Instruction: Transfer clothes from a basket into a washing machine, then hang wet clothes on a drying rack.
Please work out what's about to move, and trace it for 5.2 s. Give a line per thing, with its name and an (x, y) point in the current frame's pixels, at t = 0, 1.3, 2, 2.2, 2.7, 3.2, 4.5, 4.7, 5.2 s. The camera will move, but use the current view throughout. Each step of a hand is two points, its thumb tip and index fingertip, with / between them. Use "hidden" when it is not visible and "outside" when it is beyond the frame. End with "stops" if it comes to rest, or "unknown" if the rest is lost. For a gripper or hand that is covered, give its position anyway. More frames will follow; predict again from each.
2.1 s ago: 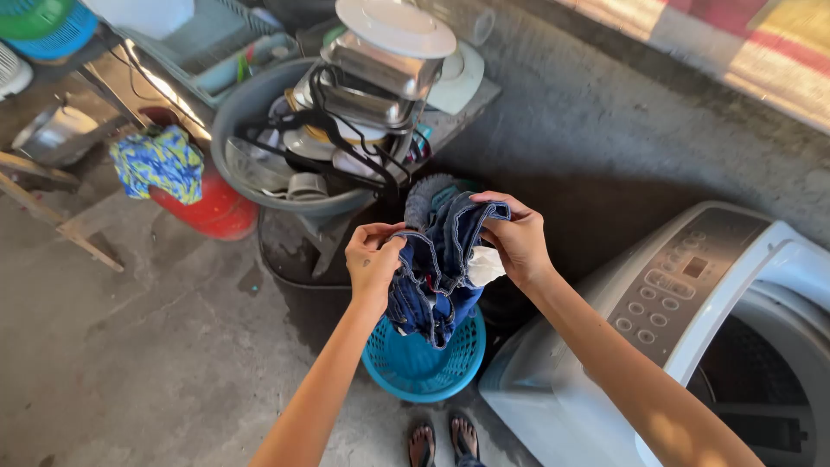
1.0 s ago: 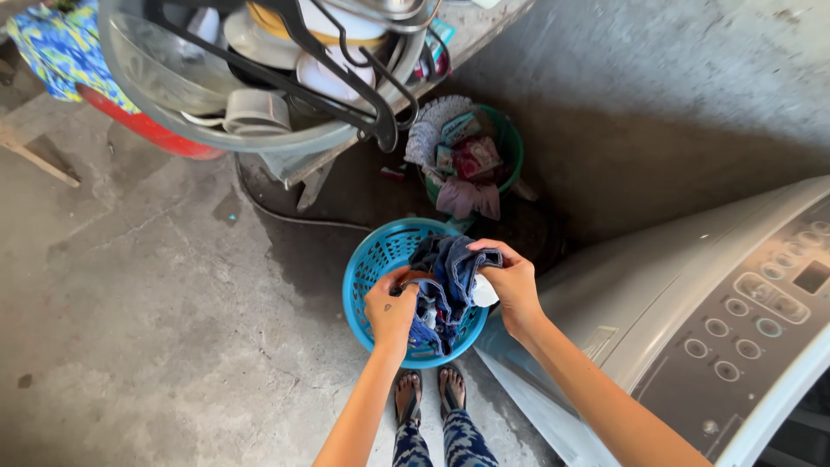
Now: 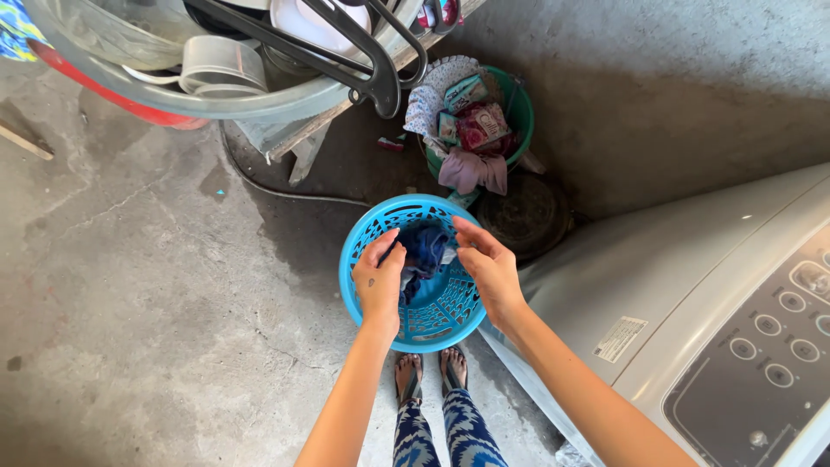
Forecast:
inside-out blue jeans: hidden hidden (634, 405) (634, 405) (634, 405) (634, 405) (634, 397) (624, 398) (628, 388)
left hand: (401, 248)/(396, 231) (728, 234)/(729, 216) outside outside outside (780, 395)/(745, 400) (673, 398)/(656, 396) (667, 399)/(651, 397) (666, 415)/(674, 354)
right hand: (461, 254)/(458, 221) outside outside outside outside (786, 432)/(764, 414) (664, 421)/(708, 450) (666, 417)/(700, 450) (674, 390)/(661, 395)

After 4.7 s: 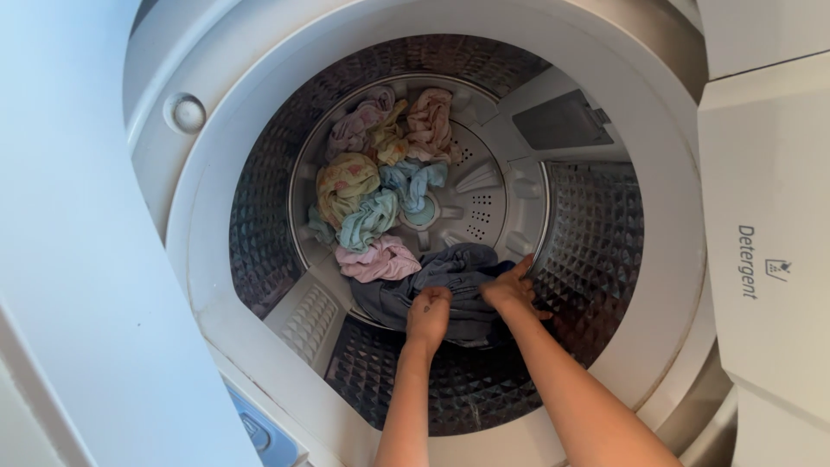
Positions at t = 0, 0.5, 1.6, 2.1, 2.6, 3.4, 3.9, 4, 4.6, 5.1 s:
inside-out blue jeans: (449, 288) (431, 296) (398, 254) (419, 281) (424, 244) (469, 263) (444, 268) (452, 282) (476, 354) outside
left hand: (446, 293)/(445, 290) (444, 339)/(391, 262) (411, 249)/(406, 243) (381, 271)/(394, 264) (361, 233)/(354, 247) (323, 237)/(351, 241) (241, 308)/(258, 251) (224, 311)/(243, 251) unknown
right hand: (475, 285)/(535, 255) (444, 270)/(456, 262) (470, 200)/(452, 199) (463, 253)/(461, 258) (477, 204)/(484, 218) (582, 301)/(569, 193) outside/(646, 297) outside/(687, 286) (742, 375)/(626, 317) unknown

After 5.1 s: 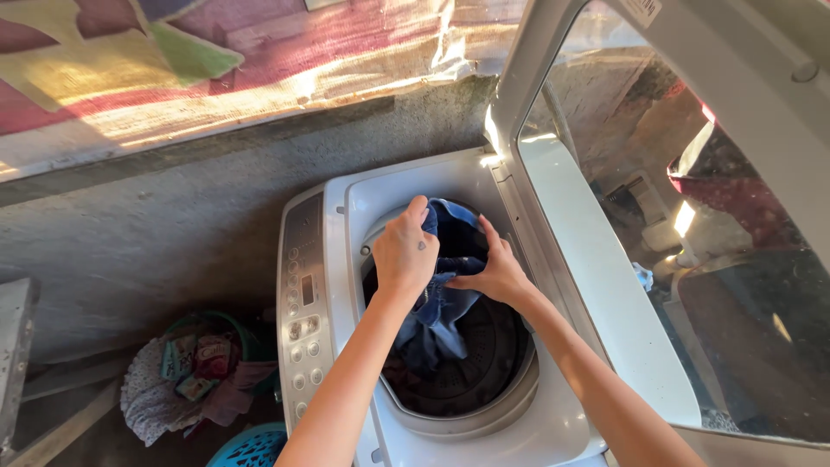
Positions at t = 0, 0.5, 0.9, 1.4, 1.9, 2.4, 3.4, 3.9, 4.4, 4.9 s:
inside-out blue jeans: (438, 279) (430, 271) (427, 263) (440, 250) (453, 284) (456, 261) (445, 264) (446, 245) (457, 267) (431, 269)
left hand: (418, 231)/(424, 216) (391, 208)/(398, 184) (337, 199)/(330, 184) (331, 148)/(329, 133) (436, 114)/(415, 113) (467, 297)/(435, 235) (298, 131)/(277, 95) (322, 125)/(342, 102) (379, 254)/(331, 139) (267, 153)/(267, 147)
right hand: (447, 289)/(484, 217) (440, 265)/(469, 202) (451, 224)/(473, 193) (459, 145)/(482, 117) (432, 160)/(455, 153) (433, 113)/(473, 139) (578, 24)/(571, 32) (591, 40)/(584, 46) (625, 8)/(636, 29) (595, 72)/(583, 19)

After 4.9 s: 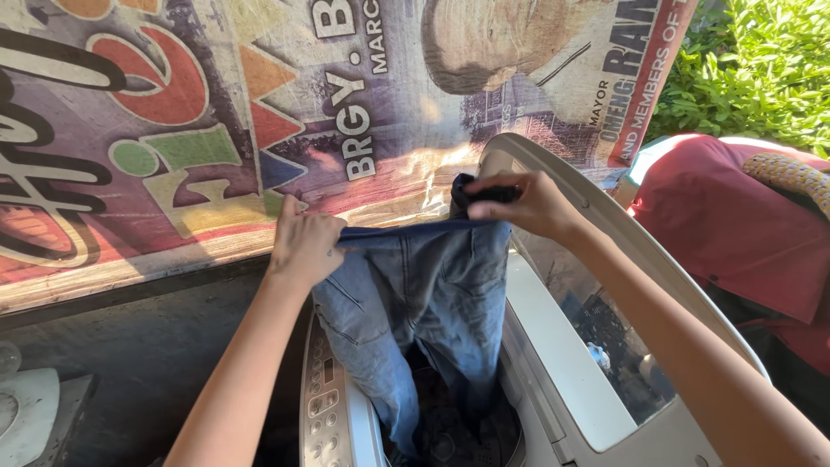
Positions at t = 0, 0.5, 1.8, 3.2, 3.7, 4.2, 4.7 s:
inside-out blue jeans: (418, 305) (406, 281) (417, 294) (423, 226) (413, 214) (343, 163) (144, 202)
left hand: (332, 248)/(333, 245) (328, 226)/(305, 206) (404, 168)/(413, 163) (402, 269)/(373, 247) (358, 218)/(352, 213) (268, 170)/(259, 167) (29, 225)/(10, 216)
right hand: (475, 205)/(474, 187) (465, 205)/(482, 199) (427, 307)/(435, 200) (452, 186)/(455, 201) (465, 149)/(448, 169) (411, 80)/(360, 107) (184, 82)/(143, 109)

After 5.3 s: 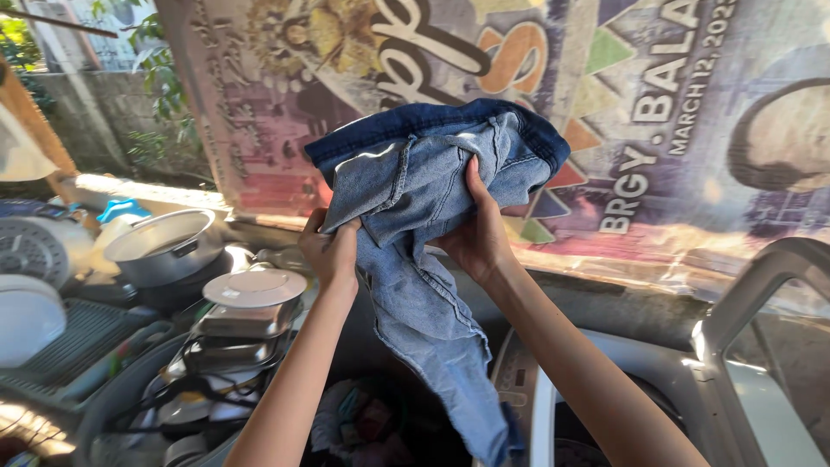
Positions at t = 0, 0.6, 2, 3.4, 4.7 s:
inside-out blue jeans: (418, 227) (346, 293) (353, 457) outside outside
left hand: (354, 219)/(347, 220) (280, 305)/(276, 299) outside outside outside
right hand: (477, 159)/(432, 163) (385, 246)/(356, 246) (349, 426)/(349, 428) outside outside

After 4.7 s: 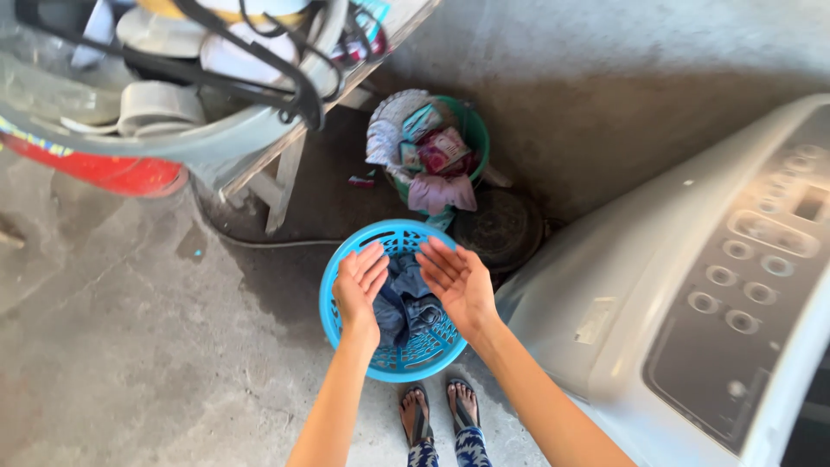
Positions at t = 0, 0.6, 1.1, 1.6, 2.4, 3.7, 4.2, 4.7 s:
small mint green cloth: hidden hidden hidden (619, 304) (619, 304) (651, 324) (672, 326) (684, 334)
left hand: (348, 255)/(375, 245) (571, 104)/(600, 105) outside outside (738, 298)/(735, 307) (639, 326)/(634, 328) (679, 336)/(667, 327) (686, 335)/(678, 341)
right hand: (460, 249)/(433, 241) (773, 148)/(724, 113) outside outside (812, 344)/(786, 327) (668, 335)/(673, 333) (684, 344)/(672, 338) (696, 342)/(686, 333)

